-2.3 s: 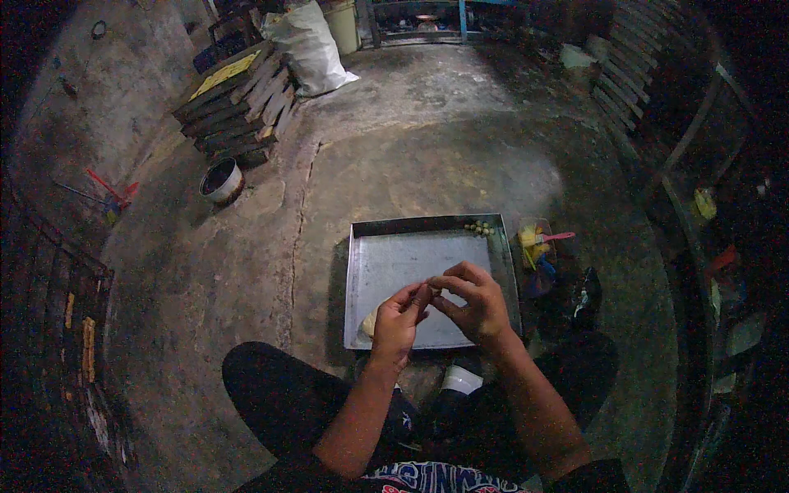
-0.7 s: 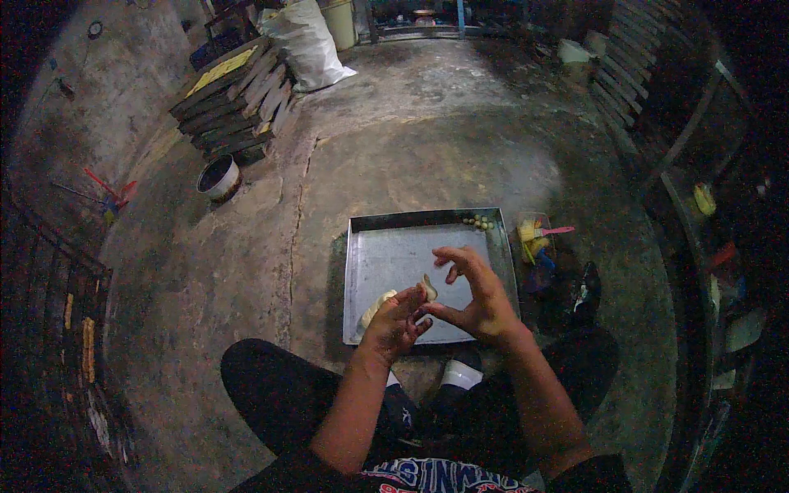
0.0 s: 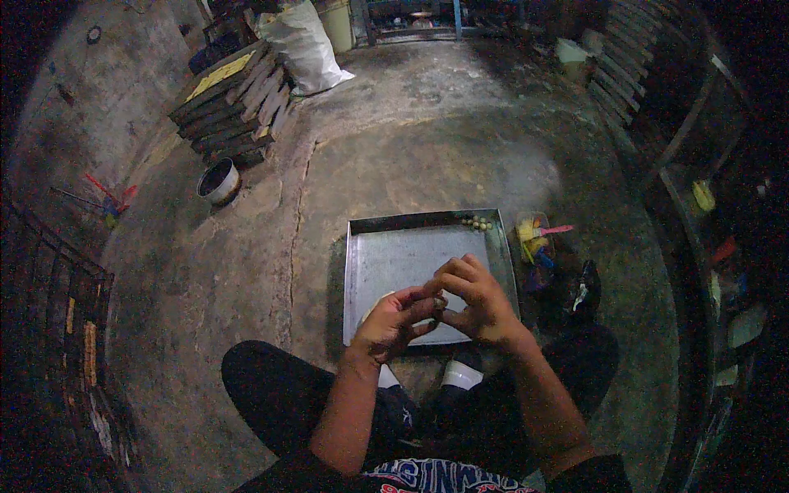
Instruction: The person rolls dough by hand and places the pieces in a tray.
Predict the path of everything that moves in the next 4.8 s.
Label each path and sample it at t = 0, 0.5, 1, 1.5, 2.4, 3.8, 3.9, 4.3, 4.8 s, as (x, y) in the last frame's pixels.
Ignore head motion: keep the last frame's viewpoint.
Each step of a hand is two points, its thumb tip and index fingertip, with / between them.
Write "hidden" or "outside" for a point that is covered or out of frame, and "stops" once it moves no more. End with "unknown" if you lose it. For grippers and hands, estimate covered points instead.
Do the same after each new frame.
small piece of pale dough: (439, 301) (440, 299) (433, 296) (429, 301) hidden (442, 268) (440, 272) (422, 279) (424, 280)
left hand: (426, 299)/(435, 291) (427, 296)/(430, 275) (422, 291)/(431, 274) (422, 292)/(424, 270) (418, 304)/(435, 277) (419, 284)/(413, 262) (425, 289)/(419, 263) (413, 286)/(414, 268) (418, 288)/(413, 274)
right hand: (436, 315)/(429, 280) (442, 309)/(440, 292) (440, 309)/(437, 291) (436, 310)/(427, 277) (438, 301)/(424, 279) (439, 275)/(442, 270) (442, 273)/(444, 276) (426, 283)/(425, 270) (434, 286)/(435, 277)

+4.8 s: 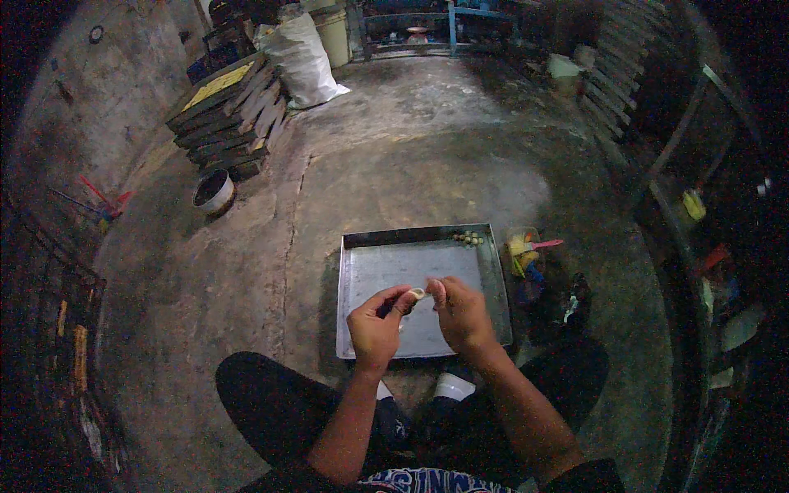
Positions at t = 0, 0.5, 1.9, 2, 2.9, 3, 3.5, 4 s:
small piece of pale dough: (418, 293) (420, 294) (419, 301) (419, 299) (402, 290) (401, 293) (426, 298) (411, 302)
left hand: (412, 301)/(408, 287) (409, 301)/(413, 284) (408, 297)/(420, 288) (409, 295)/(427, 285) (390, 290)/(415, 283) (395, 291)/(409, 283) (409, 300)/(412, 282) (403, 301)/(403, 286)
right hand: (428, 298)/(429, 290) (431, 302)/(420, 281) (426, 314)/(426, 295) (429, 310)/(429, 295) (419, 319)/(405, 286) (415, 316)/(409, 277) (429, 309)/(425, 294) (424, 312)/(417, 284)

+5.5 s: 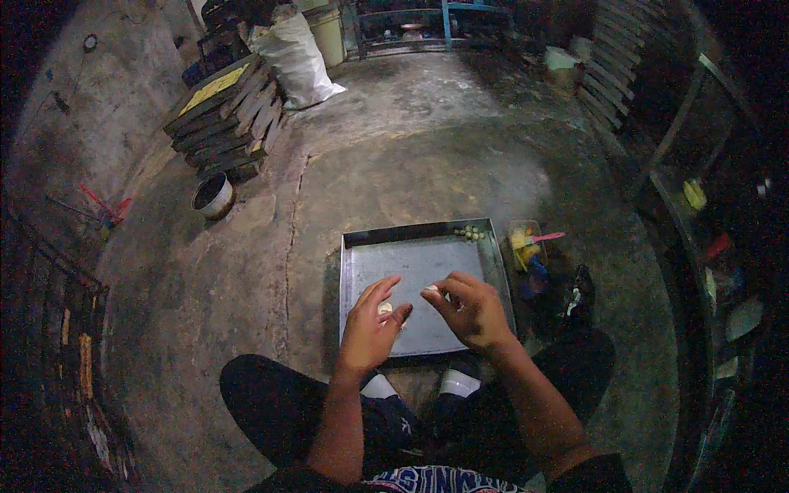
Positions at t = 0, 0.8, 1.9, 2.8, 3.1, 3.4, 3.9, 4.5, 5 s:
small piece of pale dough: (432, 290) (428, 290) (422, 311) (425, 305) (390, 305) (416, 304) (463, 272) (427, 293) (404, 290)
left hand: (416, 312)/(402, 275) (419, 298)/(422, 286) (411, 305)/(417, 299) (411, 307)/(424, 303) (383, 300)/(413, 295) (408, 304)/(408, 276) (404, 301)/(410, 268) (407, 289)/(410, 272) (393, 289)/(402, 273)
right hand: (429, 298)/(434, 295) (431, 298)/(432, 281) (428, 318)/(422, 300) (426, 317)/(417, 296) (408, 334)/(403, 308) (423, 320)/(427, 298) (466, 269)/(453, 269) (436, 289)/(429, 282) (479, 255)/(430, 272)

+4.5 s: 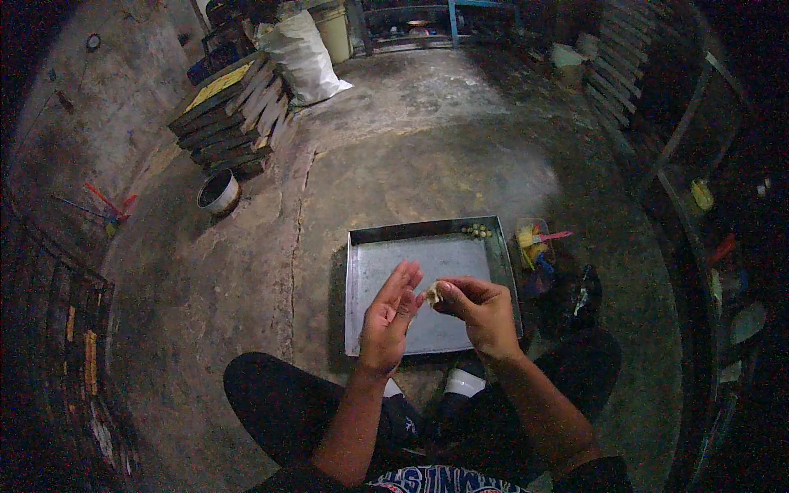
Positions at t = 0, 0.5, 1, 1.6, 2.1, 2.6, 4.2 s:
small piece of pale dough: (434, 293) (410, 289) (419, 307) (405, 315) (419, 325) hidden hidden
left hand: (413, 289)/(417, 271) (399, 288)/(409, 272) (415, 298)/(407, 270) (375, 281)/(409, 264) (402, 299)/(421, 272) (416, 314)/(447, 294) (387, 302)/(415, 286)
right hand: (443, 289)/(436, 281) (487, 255)/(437, 271) (428, 318)/(421, 287) (413, 314)/(432, 270) (425, 309)/(434, 273) (422, 303)/(440, 275) (406, 335)/(415, 299)

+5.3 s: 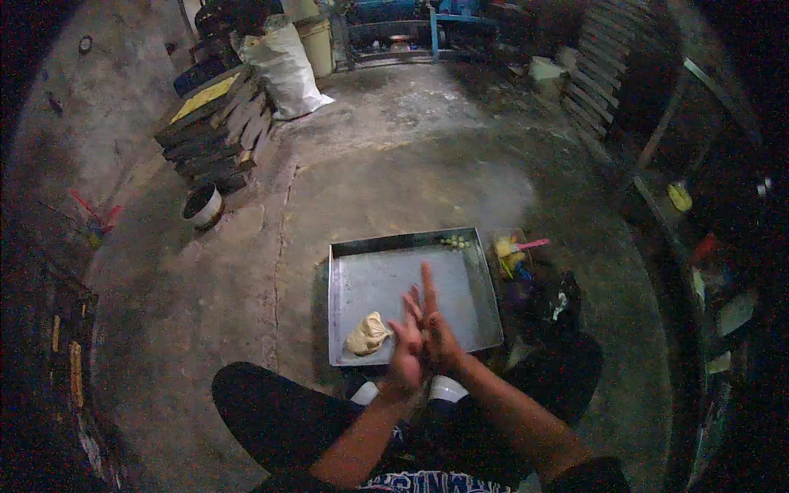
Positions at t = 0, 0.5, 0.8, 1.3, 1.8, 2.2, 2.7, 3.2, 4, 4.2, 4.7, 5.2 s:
left hand: (391, 323)/(411, 296) (387, 325)/(424, 287) (407, 327)/(422, 292) (416, 334)/(417, 301) (402, 341)/(411, 297) (406, 336)/(421, 293) (388, 335)/(411, 294) (372, 328)/(412, 290) (382, 324)/(421, 304) (345, 308)/(377, 282) (350, 310)/(367, 282) (375, 318)/(390, 295)
right hand: (438, 305)/(426, 268) (451, 315)/(442, 264) (433, 320)/(420, 267) (437, 304)/(437, 261) (410, 322)/(414, 276) (415, 306)/(429, 253) (402, 312)/(426, 257) (412, 313)/(440, 268) (402, 300)/(430, 250) (373, 346)/(392, 293) (359, 358)/(375, 305) (367, 346)/(376, 299)

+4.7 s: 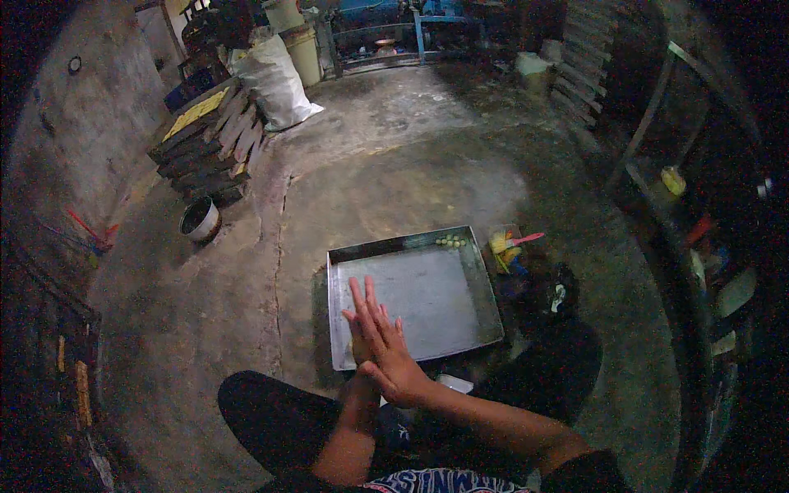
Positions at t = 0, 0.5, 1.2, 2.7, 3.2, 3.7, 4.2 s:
left hand: (346, 313)/(362, 285) (371, 320)/(385, 297) (387, 345)/(412, 285) (362, 324)/(390, 281) (345, 321)/(358, 281) (332, 312)/(347, 276) (347, 312)/(369, 277)
right hand: (357, 360)/(369, 307) (363, 347)/(370, 300) (464, 275)/(438, 253) (394, 316)/(406, 272) (367, 366)/(374, 311) (366, 380)/(364, 319) (367, 361)/(377, 308)

